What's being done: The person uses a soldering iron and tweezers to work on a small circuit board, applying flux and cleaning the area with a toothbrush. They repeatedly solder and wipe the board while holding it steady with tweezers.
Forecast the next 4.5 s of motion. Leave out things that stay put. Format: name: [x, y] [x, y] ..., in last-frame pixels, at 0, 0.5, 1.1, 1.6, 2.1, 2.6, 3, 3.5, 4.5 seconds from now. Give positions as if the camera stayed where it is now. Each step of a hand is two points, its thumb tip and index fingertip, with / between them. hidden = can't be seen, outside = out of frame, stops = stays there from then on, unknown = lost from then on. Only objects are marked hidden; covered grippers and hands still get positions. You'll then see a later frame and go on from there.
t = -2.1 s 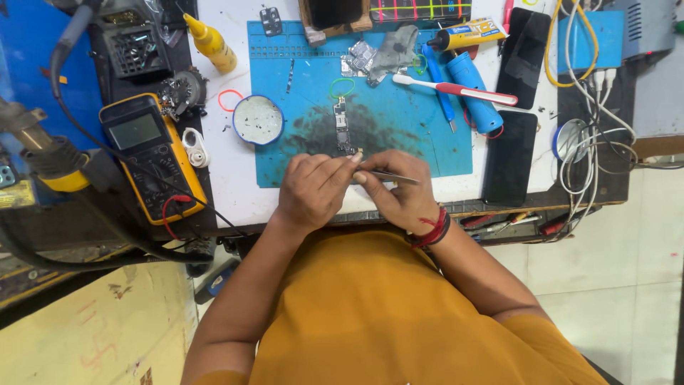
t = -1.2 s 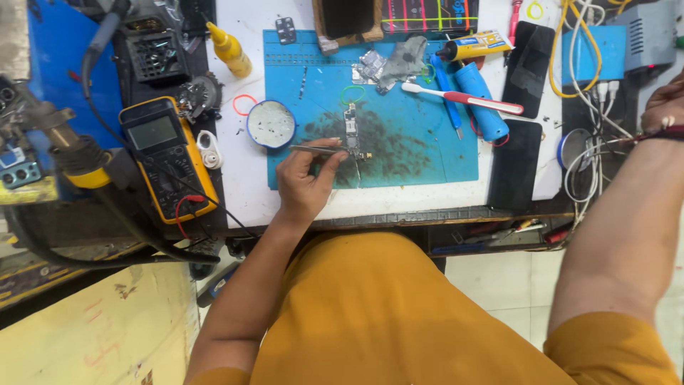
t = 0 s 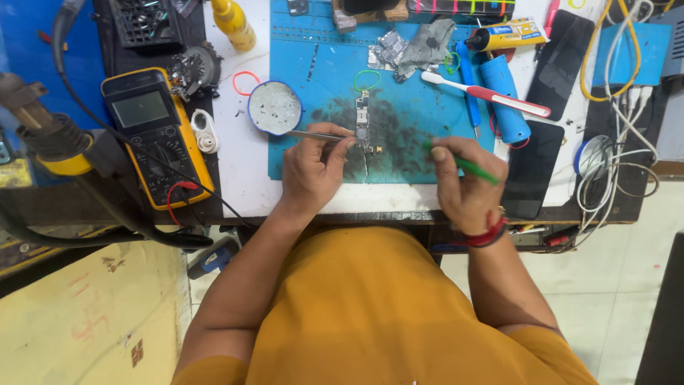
green soldering iron: [454, 159] [402, 150] [416, 170] stops
right hand: [433, 150]/[433, 145] [388, 147]/[392, 124] [400, 158]/[407, 158] [397, 157]/[404, 158] stops

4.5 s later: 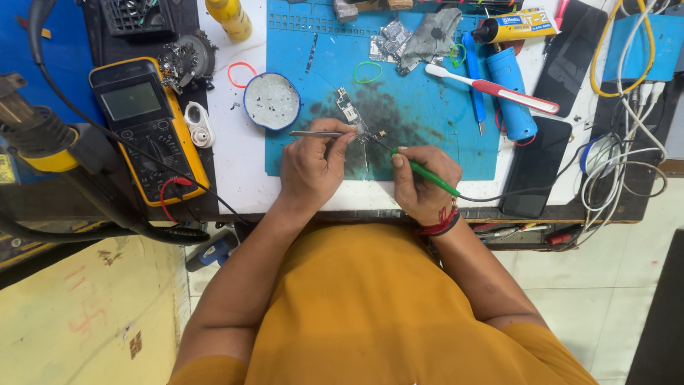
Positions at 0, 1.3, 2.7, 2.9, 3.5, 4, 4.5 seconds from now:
green soldering iron: [415, 166] [416, 166] [415, 166] [415, 165] [415, 165] [417, 166] [399, 150]
right hand: [397, 153]/[403, 152] [398, 152]/[405, 152] [398, 152]/[404, 152] [399, 152]/[404, 152] [399, 151]/[404, 152] [400, 152]/[405, 153] [390, 148]/[387, 125]

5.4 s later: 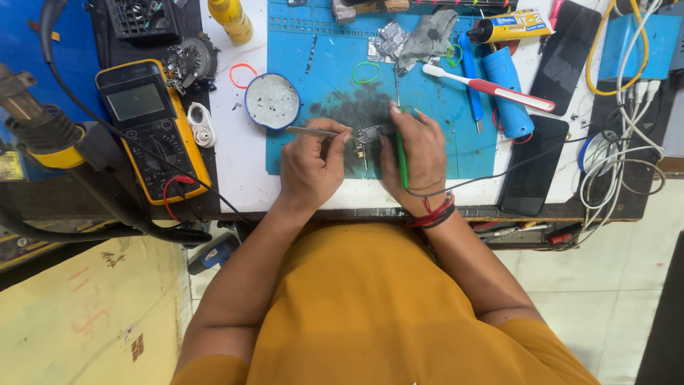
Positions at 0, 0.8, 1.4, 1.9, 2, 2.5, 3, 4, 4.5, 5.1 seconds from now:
green soldering iron: [401, 139] [413, 166] stops
right hand: [386, 138]/[394, 108] [395, 152]/[404, 157] stops

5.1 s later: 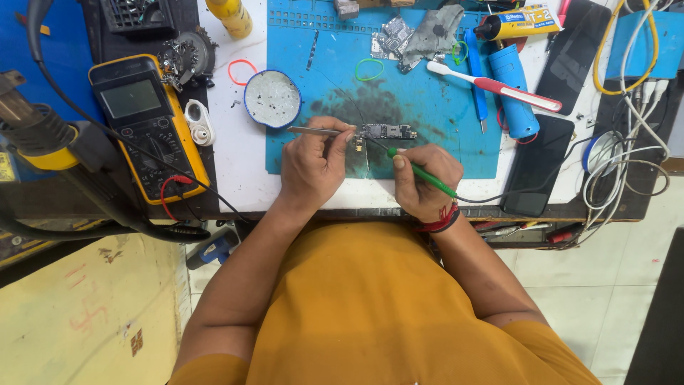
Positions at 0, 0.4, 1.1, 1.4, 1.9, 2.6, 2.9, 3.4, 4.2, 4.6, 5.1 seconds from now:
green soldering iron: [415, 168] [416, 169] [413, 169] [413, 169] [416, 167] [417, 168] [414, 151] [404, 154] [412, 169] stops
small circuit board: [386, 130] [386, 130] [386, 130] [386, 130] [386, 130] [386, 130] [383, 132] [374, 149] stops
right hand: [398, 152]/[404, 158] [399, 152]/[405, 158] [397, 154]/[403, 157] [397, 154]/[403, 157] [400, 152]/[407, 157] [400, 153]/[407, 158] [400, 146]/[399, 131] [387, 149]/[392, 129] [398, 155]/[397, 153] stops

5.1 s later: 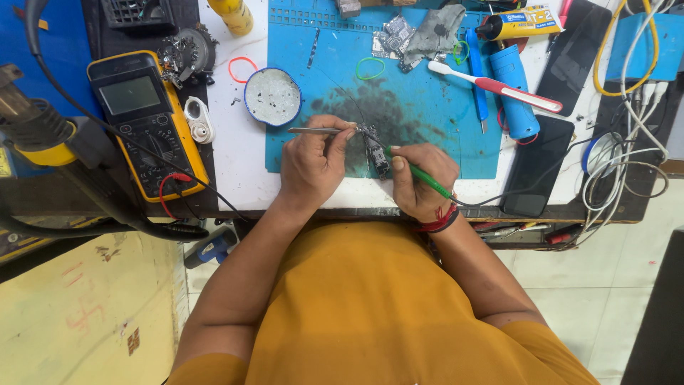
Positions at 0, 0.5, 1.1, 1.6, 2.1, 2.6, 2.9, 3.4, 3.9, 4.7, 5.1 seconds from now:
metal tweezers: [323, 130] [323, 130] [323, 130] [322, 130] [322, 131] [322, 130] [310, 130] [218, 135] [226, 124] [220, 122] [220, 122]
green soldering iron: [411, 168] [411, 168] [412, 168] [412, 168] [413, 168] [414, 168] [402, 151] [392, 152] [393, 153] [397, 160] [396, 158]
left hand: [350, 129]/[342, 125] [350, 129]/[342, 125] [350, 128]/[341, 126] [351, 128]/[342, 126] [350, 130]/[342, 126] [350, 129]/[341, 125] [344, 128]/[335, 122] [252, 121]/[242, 115] [255, 108]/[247, 106] stops
right hand: [397, 154]/[398, 152] [398, 154]/[397, 152] [398, 155]/[397, 153] [398, 155]/[397, 153] [399, 154]/[398, 152] [402, 153]/[400, 150] [383, 154]/[384, 137] [370, 156]/[372, 137] [371, 155]/[374, 136] [383, 154]/[384, 131] [382, 154]/[384, 133]

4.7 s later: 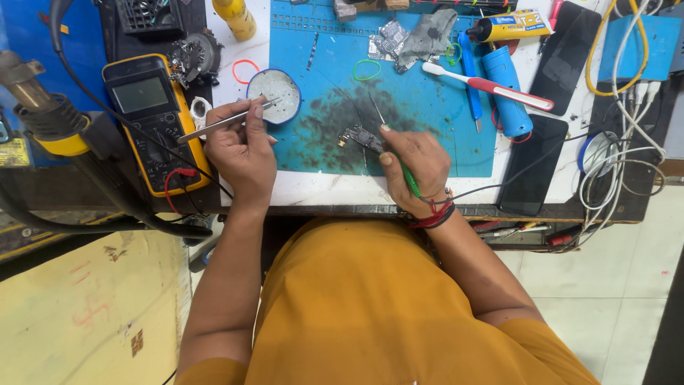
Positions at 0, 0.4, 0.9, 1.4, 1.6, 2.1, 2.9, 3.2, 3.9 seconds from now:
metal tweezers: [229, 121] [229, 121] [297, 136] [312, 134] stops
green soldering iron: [397, 155] [396, 154] [417, 156] [409, 158] [408, 159] [407, 159] stops
left hand: [258, 106]/[247, 102] [259, 107]/[250, 104] [327, 131]/[322, 128] [341, 131]/[335, 131] stops
right hand: [383, 150]/[383, 127] [382, 151]/[384, 130] [400, 144]/[406, 139] [391, 150]/[397, 148] [389, 151]/[395, 149] stops

